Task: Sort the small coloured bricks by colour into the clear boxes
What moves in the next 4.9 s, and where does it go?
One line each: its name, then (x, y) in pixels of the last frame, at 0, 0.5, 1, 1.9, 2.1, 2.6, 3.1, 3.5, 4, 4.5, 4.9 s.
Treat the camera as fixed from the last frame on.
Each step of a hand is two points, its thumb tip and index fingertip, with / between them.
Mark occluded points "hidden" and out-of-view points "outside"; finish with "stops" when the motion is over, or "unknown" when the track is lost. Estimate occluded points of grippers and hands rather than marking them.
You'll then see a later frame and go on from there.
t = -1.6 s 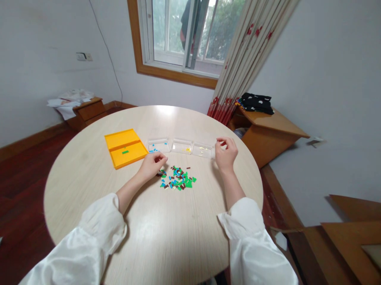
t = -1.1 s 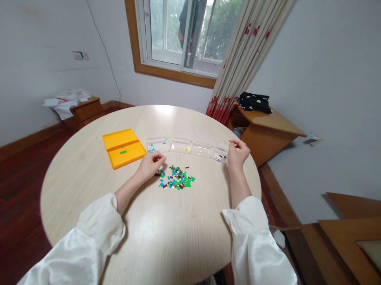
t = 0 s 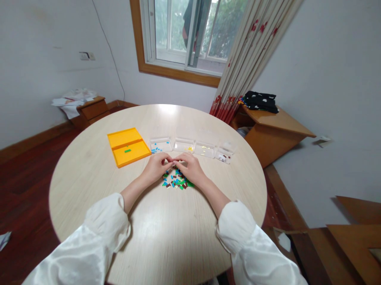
small brown brick: (191, 167) (191, 167) (191, 167) (191, 167) (191, 167) (191, 166) (191, 164) (193, 162) (225, 146) (227, 151) hidden
left hand: (173, 163)/(172, 165) (173, 162)/(171, 165) (170, 159)/(166, 164) (168, 158)/(164, 164) stops
right hand: (173, 162)/(171, 163) (180, 160)/(179, 162) (227, 145)/(228, 147) (198, 161)/(195, 160) (191, 169)/(189, 166) (192, 165)/(190, 167) (193, 162)/(190, 164) (195, 160)/(191, 162) (227, 146)/(221, 146) (229, 151)/(223, 150) (222, 149)/(216, 148)

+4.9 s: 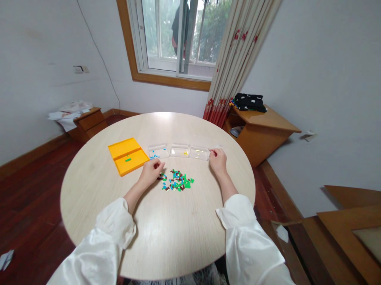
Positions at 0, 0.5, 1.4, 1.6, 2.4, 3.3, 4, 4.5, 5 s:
small brown brick: hidden hidden (179, 171) (179, 171) (178, 171) (183, 164) hidden hidden hidden
left hand: (164, 163)/(161, 169) (162, 163)/(159, 169) (161, 165)/(159, 171) (162, 165)/(159, 171) (162, 166)/(159, 172) (162, 166)/(160, 171) (161, 166)/(160, 171) (168, 169)/(171, 168) (170, 171)/(172, 171)
right hand: (213, 152)/(208, 151) (193, 158)/(189, 159) (182, 171)/(177, 172) (181, 172)/(177, 172) (181, 173)/(178, 173) (185, 165)/(183, 164) (223, 153)/(220, 151) (200, 157)/(195, 155) (187, 162)/(182, 162)

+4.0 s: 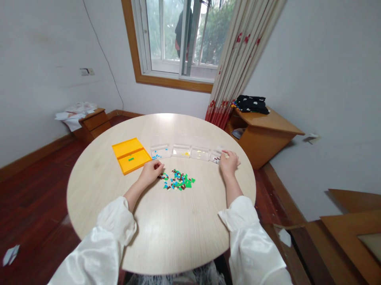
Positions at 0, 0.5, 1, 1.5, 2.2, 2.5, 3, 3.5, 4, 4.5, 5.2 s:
small brown brick: hidden hidden (173, 171) (173, 169) (176, 164) (176, 164) (218, 153) hidden hidden hidden hidden
small brown brick: hidden hidden hidden hidden hidden hidden hidden (174, 169) (173, 164) (176, 165) (180, 163)
left hand: (163, 166)/(162, 170) (170, 169)/(172, 168) (172, 171)/(174, 171) (171, 168)/(173, 170) (173, 165)/(176, 165) (172, 165)/(174, 164) (171, 170)/(178, 169) (170, 170)/(174, 171) (170, 165)/(173, 165) (173, 165)/(175, 166) (168, 161)/(170, 160)
right hand: (224, 154)/(221, 152) (201, 157)/(196, 156) (189, 162)/(184, 163) (181, 166)/(177, 167) (177, 165)/(175, 167) (178, 164)/(177, 166) (221, 151)/(219, 155) (224, 154)/(222, 153) (203, 155)/(199, 154) (176, 166)/(174, 167) (182, 163)/(180, 164)

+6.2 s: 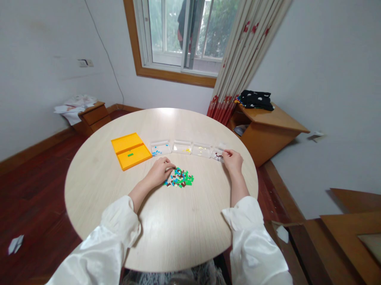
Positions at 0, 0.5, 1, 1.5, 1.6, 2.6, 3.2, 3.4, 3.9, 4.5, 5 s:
small brown brick: hidden (175, 169) (174, 166) (175, 162) (176, 163) (181, 162) (185, 160) (194, 154) hidden hidden hidden
small brown brick: hidden hidden hidden hidden hidden (160, 174) (162, 170) (164, 166) (166, 161) (172, 164) (174, 164)
left hand: (172, 169)/(176, 168) (172, 170)/(176, 170) (173, 165)/(175, 167) (176, 163)/(177, 164) (177, 163)/(177, 165) (160, 176)/(160, 173) (162, 171)/(160, 173) (164, 167)/(164, 168) (166, 161)/(166, 162) (172, 164)/(168, 162) (176, 166)/(170, 167)
right hand: (224, 153)/(222, 152) (223, 152)/(222, 150) (214, 151)/(211, 150) (178, 165)/(176, 161) (177, 166)/(175, 162) (182, 162)/(181, 163) (186, 160)/(184, 160) (196, 154)/(194, 153) (225, 149)/(223, 146) (189, 158)/(185, 155) (176, 164)/(174, 163)

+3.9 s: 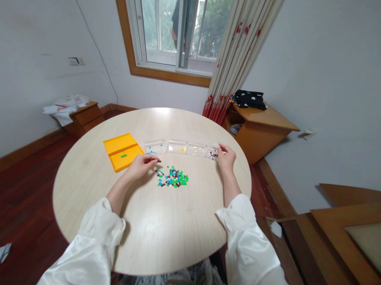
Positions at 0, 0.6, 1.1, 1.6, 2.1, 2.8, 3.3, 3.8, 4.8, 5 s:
small brown brick: (160, 161) (165, 164) (168, 164) (196, 150) (209, 152) (207, 153) hidden hidden hidden hidden
small brown brick: hidden hidden hidden hidden hidden hidden hidden (177, 170) (180, 162) (183, 159)
left hand: (159, 162)/(159, 162) (165, 164)/(162, 162) (169, 166)/(164, 167) (167, 164)/(163, 166) (167, 165)/(163, 166) (163, 161)/(161, 163) (161, 163)/(158, 167) (153, 166)/(154, 168) (155, 172)/(157, 173) (156, 172)/(157, 173)
right hand: (219, 148)/(217, 145) (182, 157)/(179, 155) (170, 164)/(168, 163) (198, 148)/(196, 148) (211, 150)/(208, 149) (211, 150)/(208, 148) (181, 166)/(178, 167) (179, 171)/(176, 172) (181, 165)/(181, 166) (186, 161)/(185, 162)

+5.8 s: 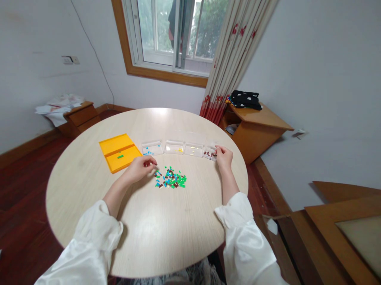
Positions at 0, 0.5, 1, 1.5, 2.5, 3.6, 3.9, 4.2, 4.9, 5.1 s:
small brown brick: (156, 165) (160, 164) (163, 166) (174, 161) hidden hidden hidden hidden hidden hidden
small brown brick: hidden hidden hidden hidden (158, 169) (165, 165) (165, 166) (165, 167) (193, 150) (206, 147)
left hand: (155, 166)/(156, 166) (161, 165)/(160, 164) (166, 168)/(161, 167) (156, 172)/(157, 172) (157, 170)/(159, 171) (167, 168)/(164, 163) (167, 169)/(164, 164) (167, 169)/(164, 164) (164, 170)/(166, 172) (161, 172)/(163, 174)
right hand: (217, 146)/(214, 146) (192, 151)/(188, 150) (165, 169)/(161, 168) (175, 161)/(175, 166) (214, 148)/(212, 145) (165, 170)/(163, 169) (164, 171)/(164, 170) (165, 170)/(164, 170) (194, 151)/(192, 151) (207, 147)/(205, 146)

